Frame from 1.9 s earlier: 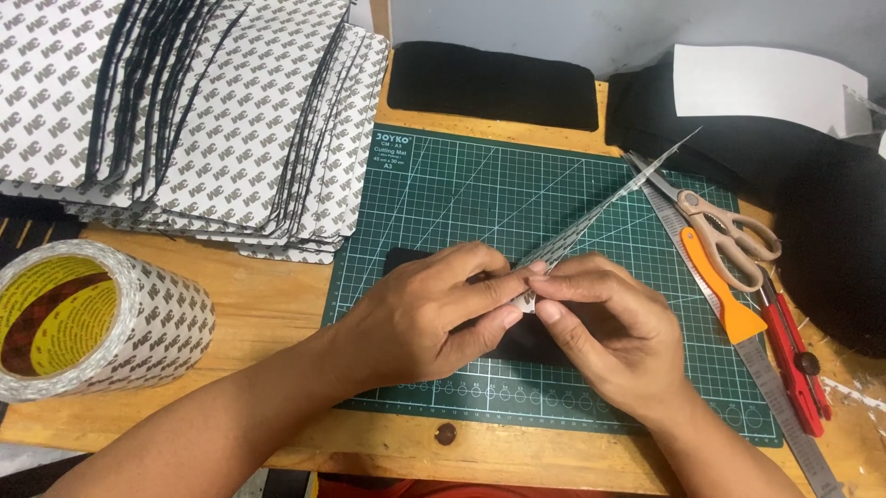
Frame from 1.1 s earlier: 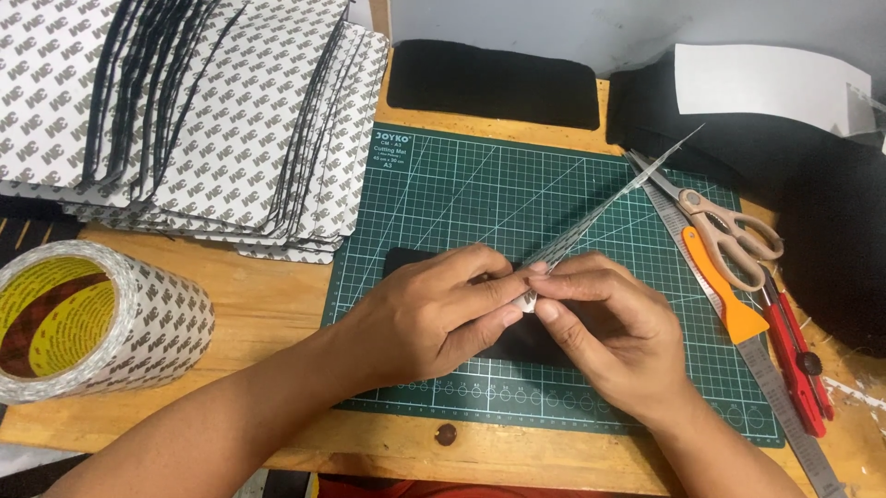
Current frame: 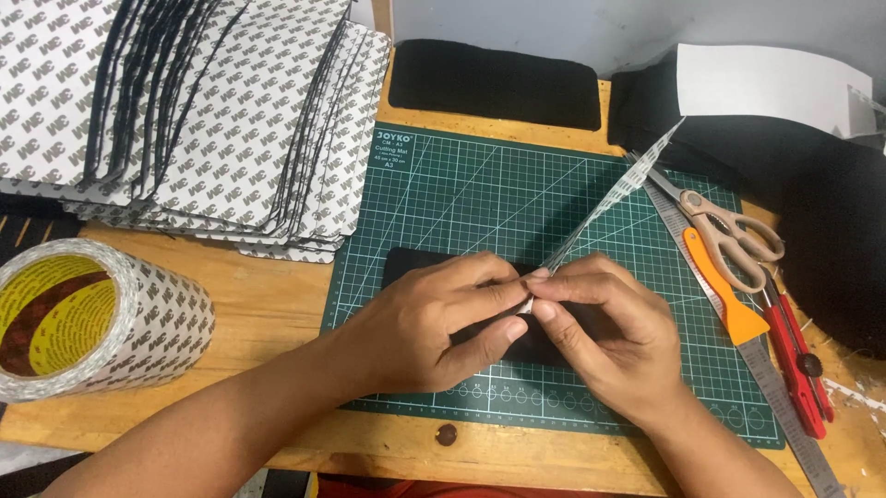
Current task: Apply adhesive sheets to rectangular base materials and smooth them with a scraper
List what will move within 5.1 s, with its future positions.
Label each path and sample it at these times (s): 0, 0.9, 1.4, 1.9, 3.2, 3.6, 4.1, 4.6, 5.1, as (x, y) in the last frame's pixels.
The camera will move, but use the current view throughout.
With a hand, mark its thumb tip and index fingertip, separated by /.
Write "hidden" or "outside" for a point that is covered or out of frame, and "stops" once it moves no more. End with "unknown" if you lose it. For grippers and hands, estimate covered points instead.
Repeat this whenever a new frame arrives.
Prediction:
left hand: (517, 328)/(536, 300) (513, 318)/(532, 310) (518, 321)/(533, 311) (511, 313)/(539, 296) (510, 301)/(519, 305) (520, 307)/(524, 303) (517, 306)/(530, 298) (517, 300)/(527, 293) (492, 274)/(502, 270)
right hand: (539, 307)/(534, 285) (536, 315)/(531, 292) (531, 314)/(528, 291) (530, 313)/(530, 290) (535, 309)/(528, 288) (538, 309)/(531, 288) (531, 331)/(549, 275) (533, 312)/(538, 307) (563, 313)/(565, 309)

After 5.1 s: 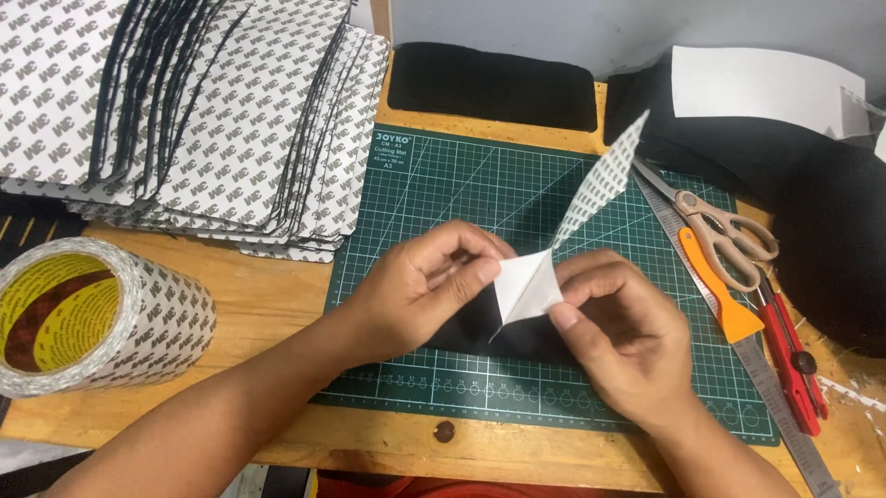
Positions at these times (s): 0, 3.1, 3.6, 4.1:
white 3M-patterned adhesive sheet: (592, 196) hidden hidden (811, 219)
3M-patterned backing paper: (515, 284) (729, 243) (743, 298) (768, 314)
left hand: (489, 272)/(499, 269) (786, 364)/(791, 375) (770, 412)/(739, 405) (774, 261)/(770, 276)

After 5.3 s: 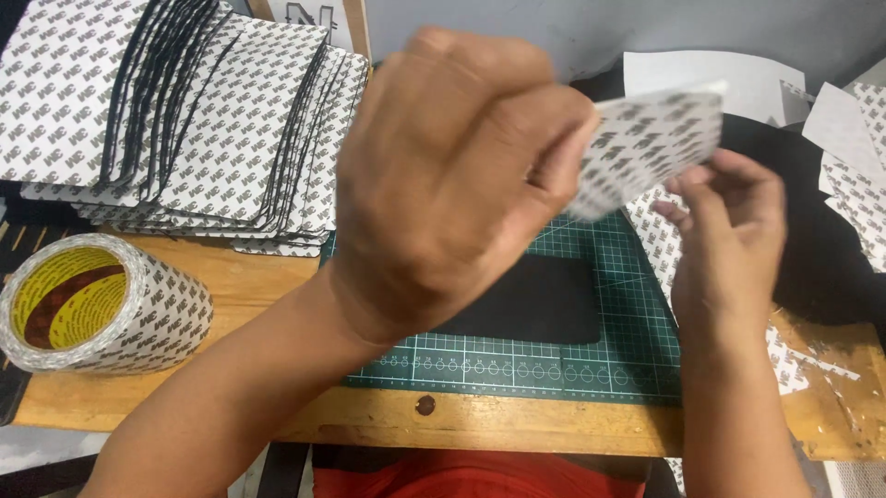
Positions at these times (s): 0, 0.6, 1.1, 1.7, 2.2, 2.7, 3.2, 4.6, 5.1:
white 3M-patterned adhesive sheet: (644, 145) (539, 99) (499, 91) (515, 129) (507, 214) (493, 266) (489, 282) (481, 289) (486, 292)
left hand: (590, 101)/(569, 108) (409, 66)/(404, 76) (347, 52)/(339, 67) (342, 94)/(330, 97) (365, 214)/(357, 197) (362, 260)/(352, 249) (362, 283)/(355, 271) (359, 297)/(353, 279) (358, 300)/(358, 279)
right hand: (694, 173)/(715, 163) (641, 173)/(635, 174) (623, 161)/(628, 130) (652, 186)/(657, 185) (645, 229)/(647, 230) (629, 296)/(633, 272) (615, 307)/(624, 300) (607, 330)/(610, 303) (606, 332)/(610, 307)

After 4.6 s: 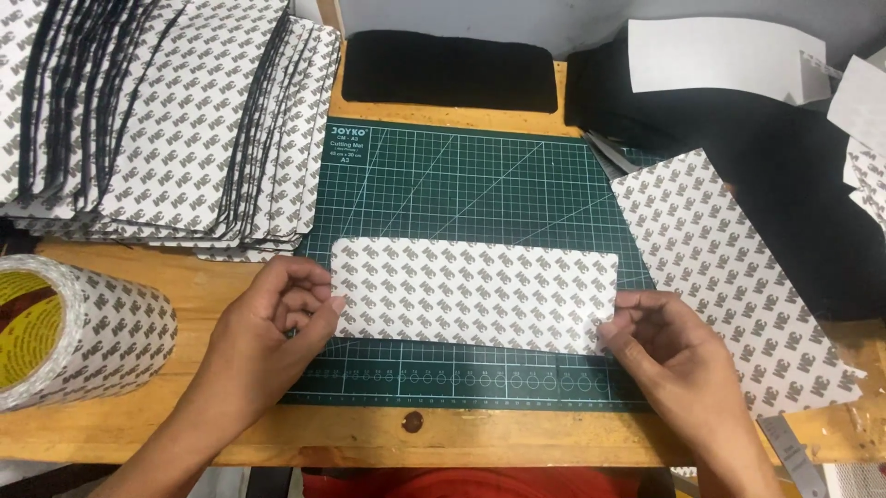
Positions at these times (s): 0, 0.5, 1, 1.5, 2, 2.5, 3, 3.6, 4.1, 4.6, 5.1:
right hand: (609, 336)/(612, 306) (607, 337)/(612, 310) (608, 339)/(616, 307) (607, 340)/(613, 315) (609, 338)/(610, 313) (610, 328)/(612, 298) (607, 327)/(612, 294) stops

